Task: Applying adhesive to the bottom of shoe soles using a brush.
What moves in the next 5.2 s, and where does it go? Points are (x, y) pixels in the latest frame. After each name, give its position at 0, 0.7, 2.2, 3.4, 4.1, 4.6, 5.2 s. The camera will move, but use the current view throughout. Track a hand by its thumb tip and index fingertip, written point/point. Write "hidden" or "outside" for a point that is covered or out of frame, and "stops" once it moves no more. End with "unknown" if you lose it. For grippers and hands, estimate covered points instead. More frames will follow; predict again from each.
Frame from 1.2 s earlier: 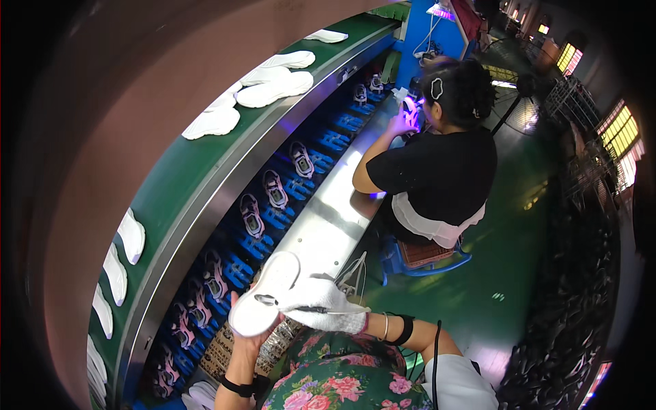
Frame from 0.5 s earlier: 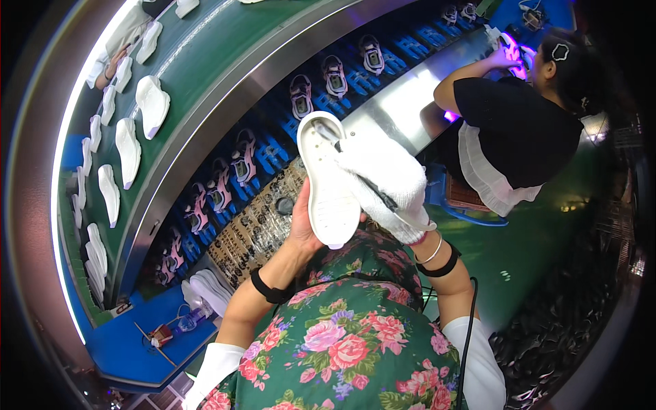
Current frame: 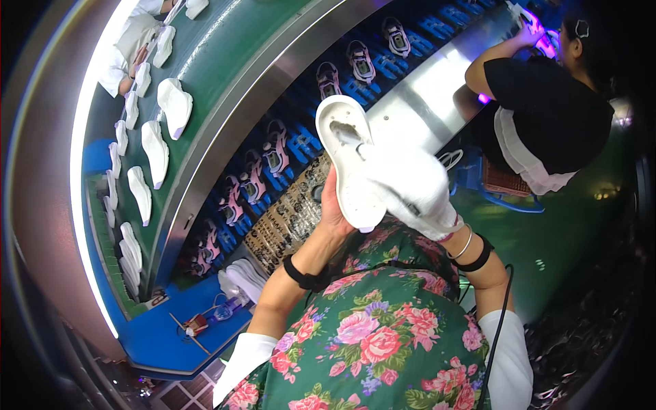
white shoe sole: (351, 164) (328, 143) (356, 145) hidden hidden hidden hidden
black-handled adhesive brush: (375, 172) (380, 215) (397, 183) (497, 174) (447, 172) (415, 172) (378, 161)
white shoe sole: outside outside outside outside outside (238, 131) (340, 170)
left hand: (324, 166)/(367, 152) (305, 147)/(353, 132) (327, 139)/(368, 137) outside outside (247, 151)/(230, 123) (287, 170)/(351, 152)
right hand: (375, 183)/(370, 168) (368, 214)/(361, 202) (390, 193)/(387, 182) (492, 175)/(491, 167) (440, 174)/(436, 167) (419, 172)/(415, 164) (373, 174)/(368, 160)

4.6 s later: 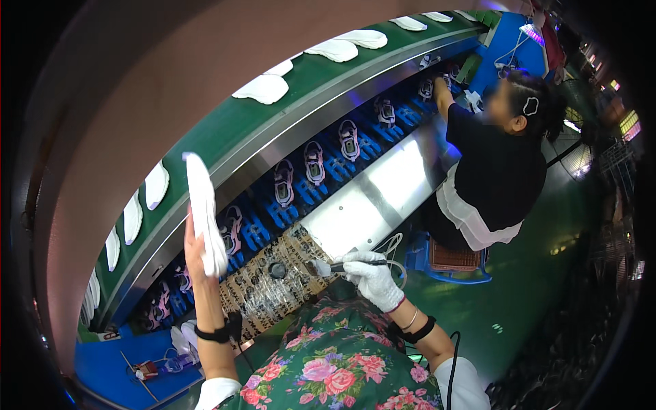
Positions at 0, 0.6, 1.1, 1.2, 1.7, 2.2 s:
black-handled adhesive brush: (346, 266) (308, 261) (298, 264) (298, 285) (321, 265) (304, 268)
white shoe sole: (205, 215) (285, 261) (292, 265) (293, 265) (284, 264) (278, 254)
left hand: (210, 235)/(199, 205) (241, 255)/(293, 247) (252, 257)/(295, 238) (254, 257)/(297, 240) (244, 252)/(286, 237) (239, 244)/(276, 227)
right hand: (350, 266)/(347, 260) (303, 270)/(300, 259) (300, 275)/(286, 261) (297, 285)/(284, 274) (306, 278)/(298, 263) (311, 281)/(299, 273)

